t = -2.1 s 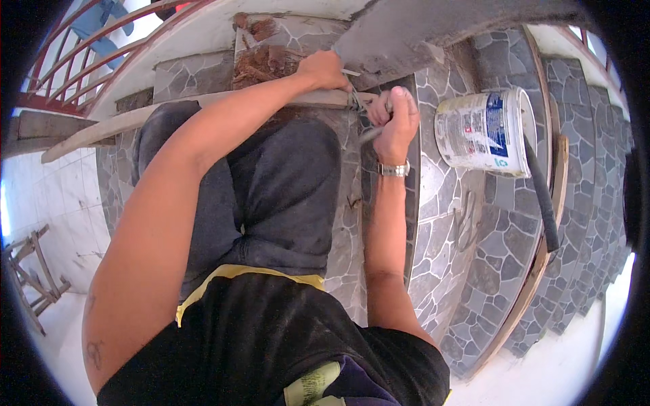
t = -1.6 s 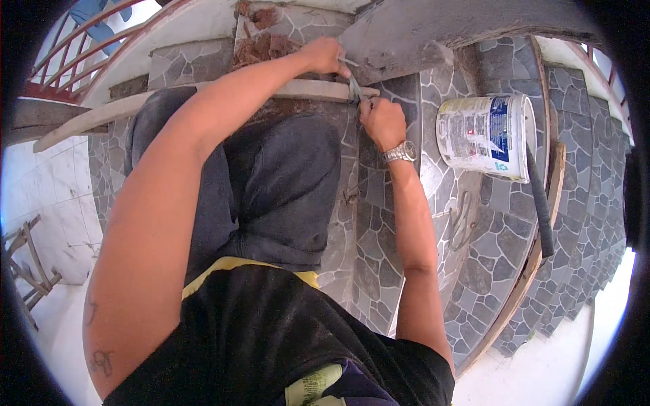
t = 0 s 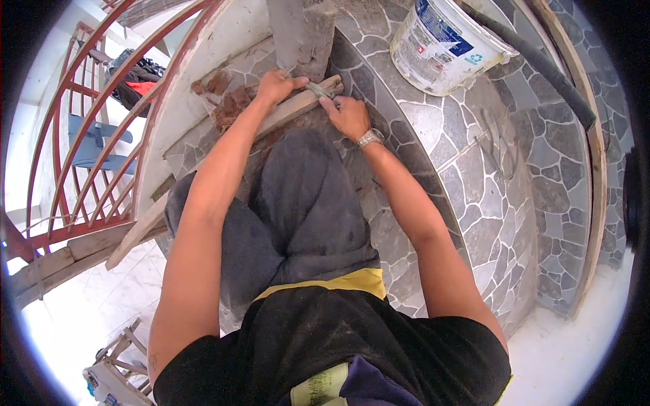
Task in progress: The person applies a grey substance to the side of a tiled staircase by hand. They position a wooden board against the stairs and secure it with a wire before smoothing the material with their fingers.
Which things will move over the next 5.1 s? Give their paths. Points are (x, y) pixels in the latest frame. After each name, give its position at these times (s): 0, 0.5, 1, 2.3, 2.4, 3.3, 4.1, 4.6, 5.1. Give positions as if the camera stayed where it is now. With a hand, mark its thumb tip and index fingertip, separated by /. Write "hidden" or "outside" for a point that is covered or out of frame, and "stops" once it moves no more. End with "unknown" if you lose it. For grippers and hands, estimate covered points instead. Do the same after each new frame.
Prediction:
grey-green tie strap: (316, 89) (309, 85) (306, 81) (310, 85) (312, 85) (319, 90) (320, 91) (334, 104) (345, 108)
long pale wooden batten: (208, 164) (235, 143) (218, 155) (244, 140) (249, 139) (202, 174) (214, 156) (225, 144) (215, 152)
left hand: (309, 78)/(297, 79) (294, 74)/(285, 82) (227, 18)/(239, 11) (286, 71)/(282, 72) (292, 83)/(282, 84) (312, 74)/(291, 77) (326, 90)/(294, 81) stops
right hand: (327, 95)/(337, 106) (322, 91)/(333, 103) (322, 92)/(331, 103) (325, 93)/(334, 103) (326, 93)/(334, 102) (328, 97)/(337, 106) (323, 97)/(329, 104) (363, 141)/(366, 137) (405, 167)/(396, 146)

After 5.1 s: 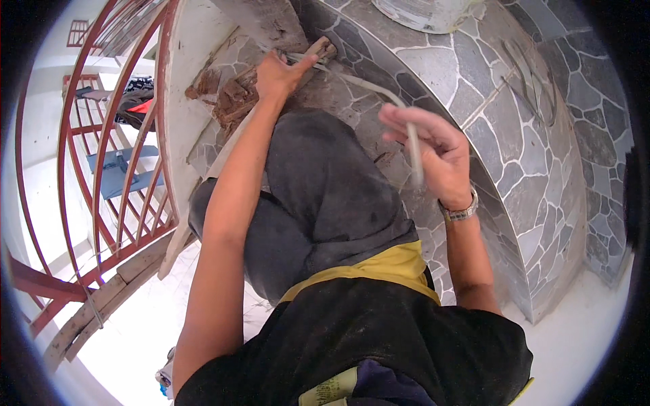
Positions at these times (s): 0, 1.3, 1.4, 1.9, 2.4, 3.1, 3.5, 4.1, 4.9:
grey-green tie strap: (335, 74) (322, 64) (319, 65) (322, 65) (321, 65) (319, 66) (315, 68) (291, 56) (297, 56)
long pale wooden batten: (225, 152) (230, 151) (228, 152) (228, 152) (225, 154) (227, 150) (233, 137) (230, 145) (227, 158)
right hand: (414, 134)/(399, 108) (336, 64)/(336, 64) (333, 66)/(334, 61) (346, 83)/(351, 68) (336, 68)/(337, 57) (352, 89)/(355, 86) (326, 69)/(329, 68) (322, 33)/(313, 28) outside

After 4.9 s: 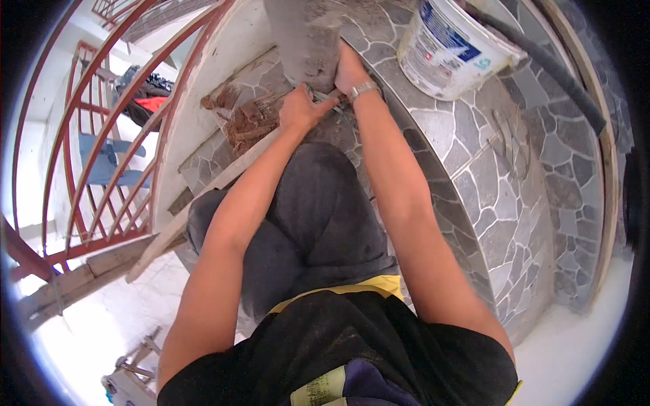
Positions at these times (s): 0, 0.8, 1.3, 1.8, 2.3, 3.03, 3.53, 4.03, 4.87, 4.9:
grey-green tie strap: (319, 94) (311, 96) (307, 79) (308, 79) (308, 79) (312, 81) (306, 80) (347, 112) (342, 114) (337, 111)
long pale wooden batten: (232, 173) (226, 184) (236, 180) (238, 181) (240, 180) (239, 179) (242, 176) (242, 164) (249, 155) (248, 155)
right hand: (333, 37)/(317, 37) outside outside (348, 3)/outside (342, 10)/(332, 4) (340, 14)/(333, 11) (346, 8)/(341, 6) (418, 29)/(414, 26) (367, 143)/(370, 136) (365, 143)/(368, 136)

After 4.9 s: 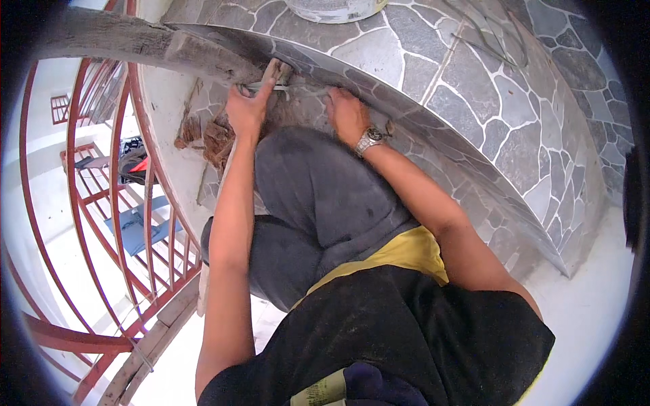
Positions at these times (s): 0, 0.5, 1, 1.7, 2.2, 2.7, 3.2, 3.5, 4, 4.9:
grey-green tie strap: (282, 87) (278, 88) (281, 88) (277, 88) (283, 83) (261, 84) (246, 87) (249, 88) (230, 95) (255, 87)
long pale wooden batten: (225, 177) (223, 180) (224, 178) (223, 182) (226, 180) (226, 180) (235, 175) (229, 187) (214, 188) (229, 185)
left hand: (273, 80)/(248, 93) (273, 79)/(247, 93) (274, 79)/(249, 93) (274, 79)/(249, 94) (276, 79)/(251, 93) (272, 78)/(250, 90) (196, 90)/(206, 100) (179, 103)/(192, 108) (212, 68)/(217, 69) (181, 27)/(202, 30)
right hand: (329, 101)/(330, 92) (328, 101)/(329, 96) (295, 82)/(293, 82) (287, 85)/(287, 80) (283, 83)/(290, 84) (274, 81)/(291, 90) (276, 79)/(289, 86) (278, 80)/(291, 85) (274, 86)/(287, 85) (275, 85)/(288, 76)

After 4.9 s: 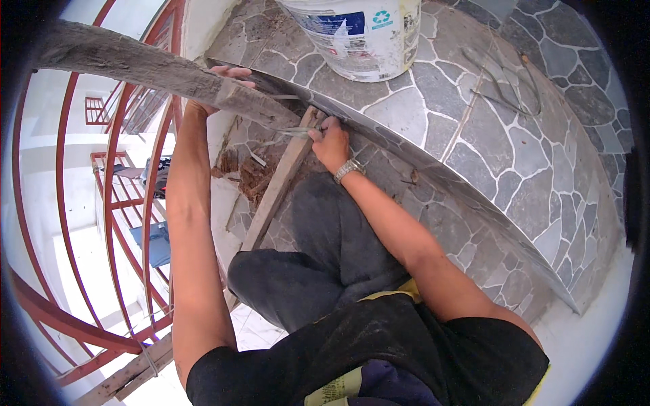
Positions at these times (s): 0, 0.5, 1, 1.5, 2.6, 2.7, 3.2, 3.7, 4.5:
grey-green tie strap: (292, 130) (278, 131) (285, 128) (285, 118) (330, 111) (310, 114) (295, 116) (298, 123) (306, 133)
long pale wooden batten: (262, 218) (252, 224) (254, 229) (255, 231) (279, 215) (272, 207) (271, 210) (256, 222) (244, 245)
left hand: (225, 64)/(245, 70) (195, 112)/(206, 110) (314, 95)/(308, 94) (302, 96)/(310, 95) (324, 122)/(325, 121) (322, 126)/(318, 123) (296, 127)/(293, 126) (298, 136)/(307, 146) (299, 147)/(297, 142)
right hand: (311, 129)/(323, 122) (308, 129)/(316, 116) (308, 128)/(319, 119) (312, 123)/(324, 122) (307, 131)/(313, 125) (305, 129)/(312, 123) (309, 127)/(321, 124) (307, 126)/(319, 127) (310, 138)/(304, 134)

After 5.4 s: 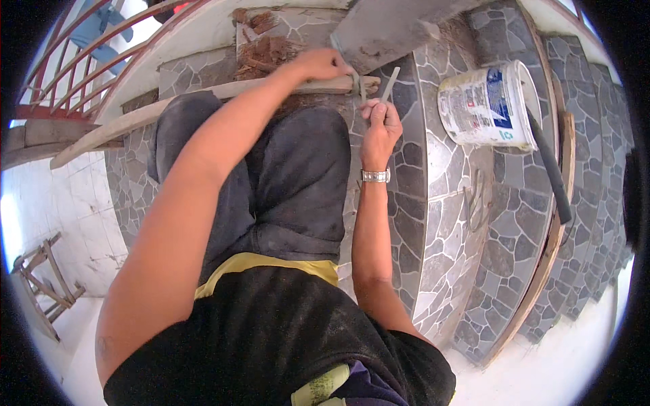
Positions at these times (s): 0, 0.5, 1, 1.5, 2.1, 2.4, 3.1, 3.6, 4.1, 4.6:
grey-green tie strap: (361, 89) (356, 82) (368, 85) (348, 76) (362, 91) (361, 59) (346, 82) stops
left hand: (344, 72)/(332, 59) (351, 51)/(342, 64) (343, 36)/(349, 33) (327, 47)/(318, 42) (361, 79)/(348, 67) (346, 64)/(342, 57) (348, 76)/(341, 66) stops
right hand: (381, 98)/(366, 102) (374, 104)/(361, 106) (374, 107)/(359, 110) (356, 106)/(347, 111) (314, 93)/(309, 92) (364, 62)/(355, 61) (328, 85)/(325, 84) (335, 80)/(333, 79) stops

